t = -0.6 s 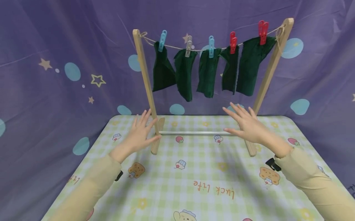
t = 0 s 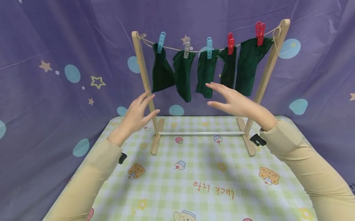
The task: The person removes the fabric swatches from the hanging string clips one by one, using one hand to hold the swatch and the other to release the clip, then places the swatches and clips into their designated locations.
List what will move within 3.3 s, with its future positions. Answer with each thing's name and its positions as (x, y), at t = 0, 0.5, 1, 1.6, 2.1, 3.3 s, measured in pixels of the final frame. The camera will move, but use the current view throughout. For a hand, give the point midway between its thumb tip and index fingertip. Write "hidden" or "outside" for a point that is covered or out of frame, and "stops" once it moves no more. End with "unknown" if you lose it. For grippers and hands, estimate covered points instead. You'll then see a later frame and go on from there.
left hand: (152, 103) (149, 87) (149, 75) (149, 73) (151, 77) (147, 77)
right hand: (203, 94) (189, 72) (174, 54) (165, 42) (162, 40) (161, 39)

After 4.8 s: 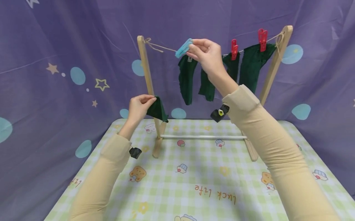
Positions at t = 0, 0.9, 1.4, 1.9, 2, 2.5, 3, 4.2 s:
dark green fabric swatch: hidden (154, 132) (148, 141) (141, 146) (140, 146) (139, 147) (137, 154) (125, 167)
light blue clothespin: hidden (213, 95) (225, 118) (233, 137) (233, 139) (237, 147) (238, 151) (238, 156)

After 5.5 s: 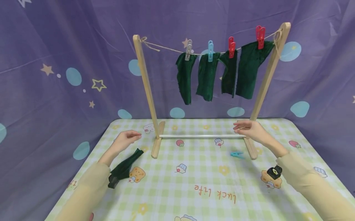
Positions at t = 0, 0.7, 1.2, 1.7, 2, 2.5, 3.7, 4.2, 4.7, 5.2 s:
left hand: (137, 136) (157, 112) (162, 98) (168, 88) (170, 84) (173, 81) (174, 83) (174, 83) (171, 82) (170, 84)
right hand: (230, 128) (215, 100) (208, 86) (202, 64) (199, 56) (193, 48) (186, 44) (186, 45) (188, 46) (190, 45)

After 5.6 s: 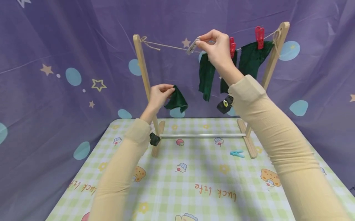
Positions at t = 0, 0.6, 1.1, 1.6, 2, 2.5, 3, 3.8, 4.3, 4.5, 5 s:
dark green fabric swatch: (176, 100) (174, 108) (171, 114) (167, 125) (160, 134) (154, 142) (147, 149) (142, 161) (140, 170) stops
gray clothespin: (193, 47) (198, 41) (204, 53) (209, 74) (214, 93) (221, 109) (227, 124) (232, 146) (236, 156) (237, 158) (238, 161)
left hand: (170, 87) (169, 95) (166, 102) (161, 112) (155, 121) (150, 129) (143, 136) (137, 149) (134, 159) (133, 163) (133, 168)
right hand: (193, 41) (200, 37) (206, 48) (210, 71) (213, 89) (220, 105) (226, 121) (232, 143) (237, 154) (238, 156) (240, 159)

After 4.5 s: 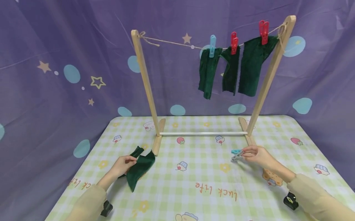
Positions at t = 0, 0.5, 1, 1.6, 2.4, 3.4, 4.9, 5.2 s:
left hand: (133, 161) (133, 166) (132, 167) (132, 154) (152, 134) (176, 100) (195, 81) (197, 82)
right hand: (239, 154) (241, 158) (241, 161) (243, 154) (236, 120) (224, 62) (211, 37) (208, 39)

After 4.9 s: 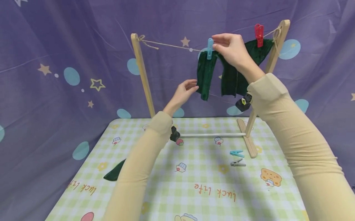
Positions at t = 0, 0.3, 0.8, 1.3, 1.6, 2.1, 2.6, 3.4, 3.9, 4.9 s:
dark green fabric swatch: (205, 76) (205, 76) (207, 76) (207, 78) (206, 80) (206, 80) (199, 96) (186, 112) (183, 119) (172, 132)
light blue clothespin: (210, 48) (209, 51) (210, 50) (209, 52) (210, 54) (210, 52) (213, 48) (221, 40) (225, 57) (227, 107)
left hand: (193, 83) (195, 84) (197, 85) (197, 87) (194, 88) (193, 88) (190, 89) (183, 102) (179, 109) (166, 123)
right hand: (209, 41) (206, 42) (205, 41) (206, 44) (206, 47) (208, 46) (213, 42) (223, 34) (227, 50) (228, 102)

